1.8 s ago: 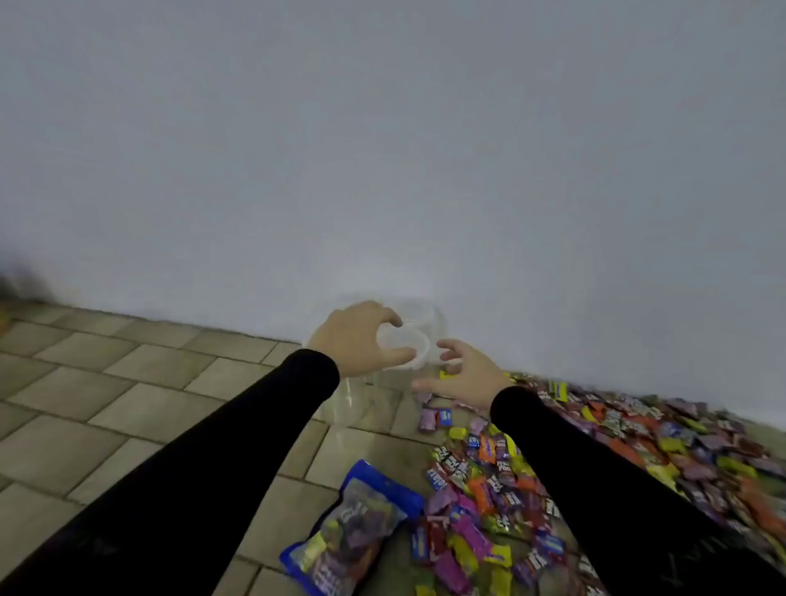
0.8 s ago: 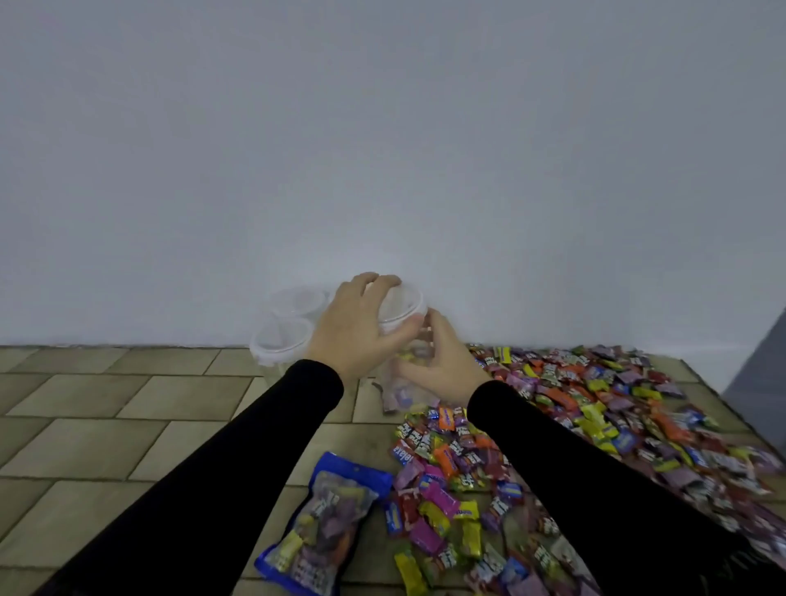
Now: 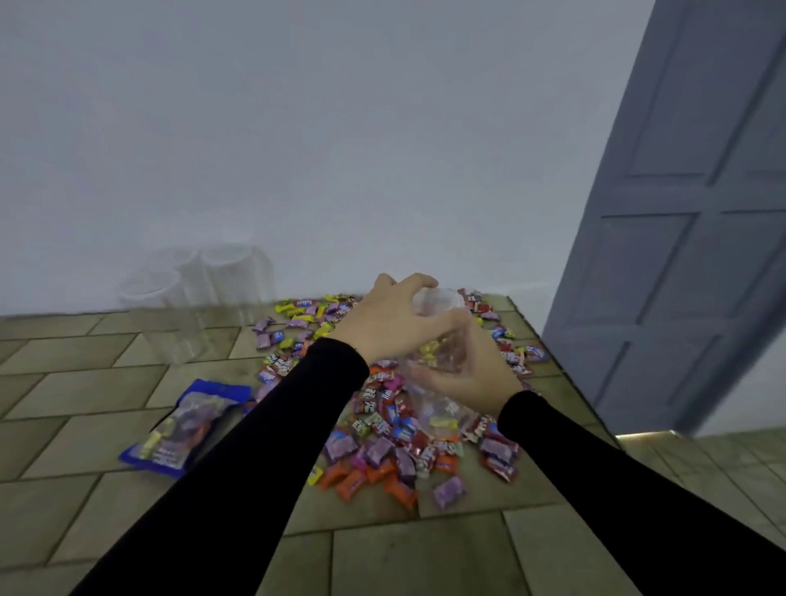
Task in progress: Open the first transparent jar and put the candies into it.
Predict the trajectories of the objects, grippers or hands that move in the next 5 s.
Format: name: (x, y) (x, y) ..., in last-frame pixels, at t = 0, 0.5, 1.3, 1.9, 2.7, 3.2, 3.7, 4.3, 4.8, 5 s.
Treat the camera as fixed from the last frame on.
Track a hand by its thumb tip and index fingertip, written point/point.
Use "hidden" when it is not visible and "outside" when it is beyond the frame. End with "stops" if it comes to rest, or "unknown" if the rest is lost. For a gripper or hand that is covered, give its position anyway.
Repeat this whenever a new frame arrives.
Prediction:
transparent plastic jar: (440, 375) (491, 472) (445, 442) (446, 440) (443, 439) (445, 434) (443, 436) (448, 437) (455, 442) (457, 444)
round clear jar lid: (436, 304) (498, 394) (460, 391) (467, 394) (469, 395) (474, 391) (481, 400) (422, 366) (378, 558) (382, 552)
left hand: (469, 306)/(446, 278) (521, 396)/(469, 389) (438, 327)/(420, 364) (477, 325)/(462, 346) (468, 359)/(457, 348) (418, 398)/(436, 350) (481, 437)/(460, 367) (388, 338)/(381, 344) (379, 491)/(384, 498) (387, 497)/(387, 493)
right hand: (407, 360)/(424, 324) (459, 459)/(463, 413) (431, 450)/(425, 391) (433, 451)/(424, 397) (435, 451)/(427, 390) (430, 451)/(425, 392) (433, 453)/(429, 387) (433, 460)/(441, 382) (441, 472)/(451, 386) (446, 485)/(451, 395)

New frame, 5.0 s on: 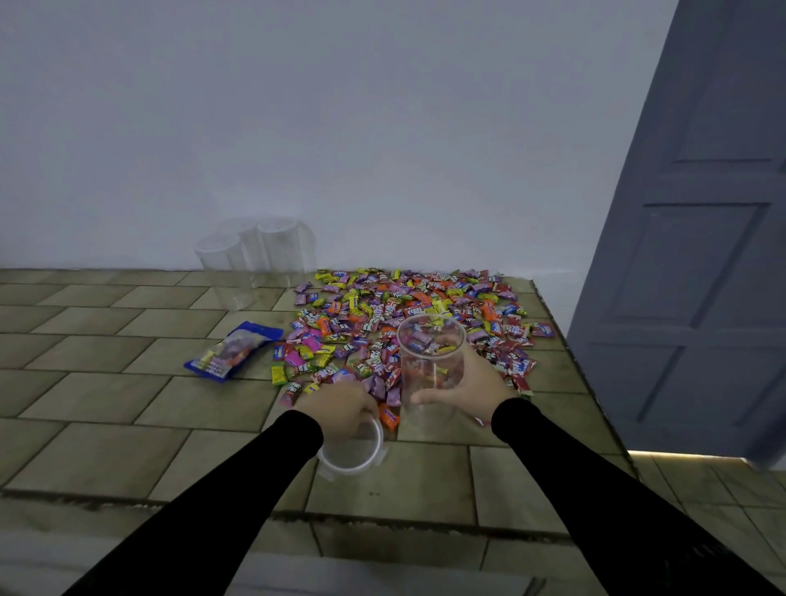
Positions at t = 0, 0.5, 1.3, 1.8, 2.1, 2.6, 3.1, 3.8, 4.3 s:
handful of wrapped candies: hidden hidden (385, 366) (389, 345) (386, 336) (376, 282) (406, 300) (404, 308) (419, 400)
handful of wrapped candies: hidden hidden (457, 368) (458, 356) (465, 333) (494, 269) (475, 282) (468, 287) (471, 287)
left hand: (372, 418)/(374, 418) (405, 413)/(404, 369) (402, 365)/(403, 355) (401, 353)/(402, 337) (397, 339)/(397, 324) (387, 275)/(380, 257) (422, 293)/(417, 272) (429, 296)/(418, 300) (406, 296)/(421, 289)
right hand: (408, 400)/(432, 340) (464, 391)/(455, 366) (435, 376)/(436, 361) (440, 350)/(438, 345) (452, 327)/(447, 327) (476, 250)/(473, 254) (455, 261)/(452, 267) stops

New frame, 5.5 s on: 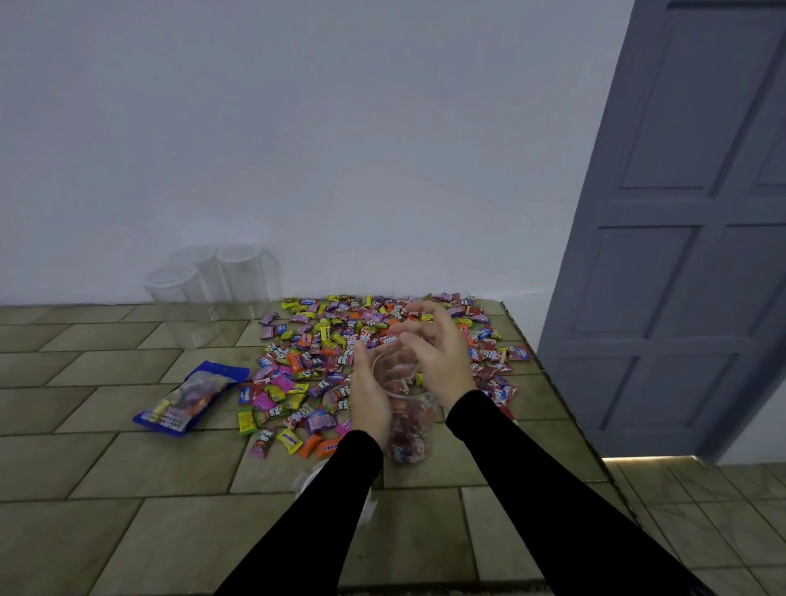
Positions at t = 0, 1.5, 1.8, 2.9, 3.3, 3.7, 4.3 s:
handful of wrapped candies: hidden hidden hidden (447, 363) (448, 352) (456, 348) (459, 274)
handful of wrapped candies: hidden hidden hidden (476, 352) (487, 330) (505, 332) (485, 290)
left hand: (361, 337)/(405, 346) (526, 398)/(495, 375) (511, 401)/(490, 396) (464, 368)/(455, 359) (458, 355)/(453, 338) (464, 365)/(465, 336) (460, 274)/(457, 259)
right hand: (403, 333)/(408, 309) (504, 353)/(498, 343) (480, 351)/(488, 335) (465, 341)/(469, 348) (479, 313)/(474, 333) (506, 311)/(496, 329) (497, 266)/(481, 280)

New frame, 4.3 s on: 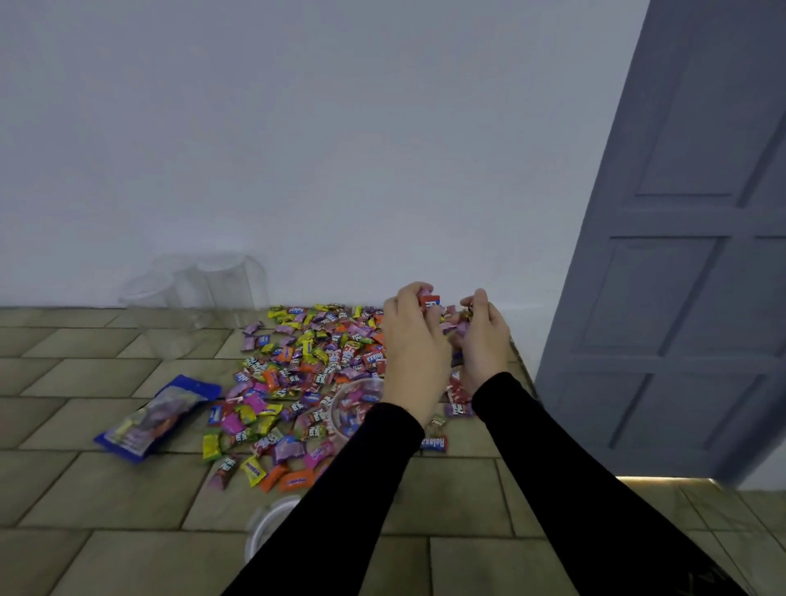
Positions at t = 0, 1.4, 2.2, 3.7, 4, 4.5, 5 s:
handful of wrapped candies: (429, 304) (333, 370) (356, 472) hidden hidden hidden hidden
handful of wrapped candies: (464, 317) (400, 347) (396, 346) (367, 396) hidden hidden hidden
left hand: (430, 302)/(429, 285) (363, 364)/(346, 353) (313, 356)/(359, 371) (331, 364)/(380, 387) (339, 334)/(364, 344) (462, 324)/(464, 319) (493, 378)/(478, 349)
right hand: (478, 290)/(459, 306) (410, 313)/(390, 328) (409, 317)/(388, 330) (365, 352)/(349, 347) (399, 330)/(387, 326) (475, 342)/(465, 342) (487, 334)/(480, 334)

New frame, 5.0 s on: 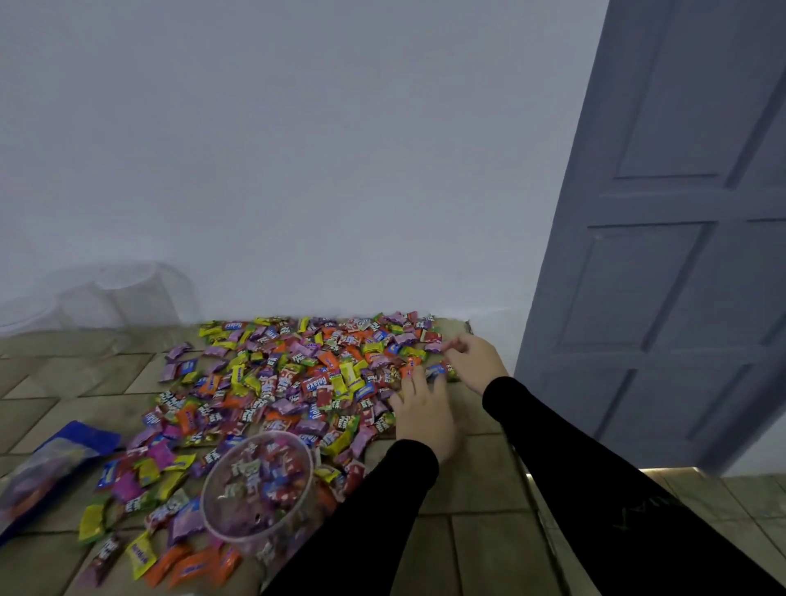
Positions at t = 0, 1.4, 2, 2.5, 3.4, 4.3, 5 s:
handful of wrapped candies: hidden (397, 358) (387, 352) (372, 333) (244, 356) (222, 409) (231, 450)
handful of wrapped candies: hidden (404, 324) (410, 323) (414, 324) (329, 345) (314, 388) (321, 377)
left hand: (454, 407)/(438, 370) (413, 370)/(419, 379) (392, 359)/(398, 361) (377, 343)/(376, 335) (249, 352)/(251, 370) (226, 399)/(216, 366) (226, 401)/(238, 388)
right hand: (448, 351)/(439, 353) (397, 322)/(399, 317) (408, 310)/(404, 323) (421, 299)/(422, 334) (346, 298)/(314, 339) (346, 339)/(311, 371) (342, 336)/(323, 370)

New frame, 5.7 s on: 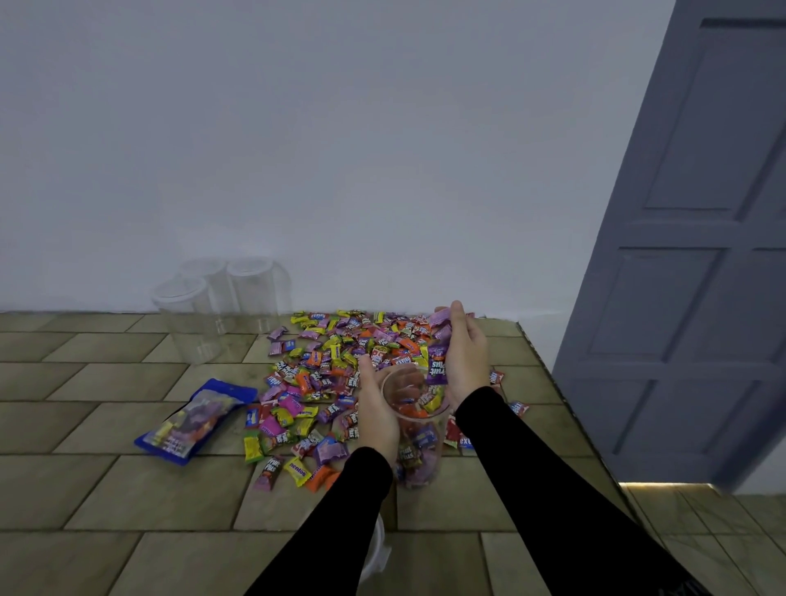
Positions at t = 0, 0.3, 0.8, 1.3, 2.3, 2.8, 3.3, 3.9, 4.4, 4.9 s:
handful of wrapped candies: hidden hidden hidden hidden hidden hidden (447, 388) (447, 382) (455, 374) (476, 322)
handful of wrapped candies: hidden hidden hidden hidden hidden hidden (489, 381) (474, 381) (481, 382) (502, 341)
left hand: (363, 353)/(420, 372) (365, 353)/(419, 371) (365, 355)/(414, 371) (364, 353)/(412, 369) (444, 312)/(456, 312) (485, 412)/(477, 386) (485, 423)/(465, 425) (463, 401)/(461, 415) (462, 381)/(459, 390) (475, 344)/(475, 341)
right hand: (458, 303)/(434, 328) (449, 299)/(431, 318) (450, 303)/(427, 325) (432, 315)/(416, 332) (480, 345)/(474, 364) (501, 382)/(504, 382) (477, 392)/(477, 370) (464, 386)/(460, 370) (485, 383)/(478, 374) (512, 329)/(504, 325)

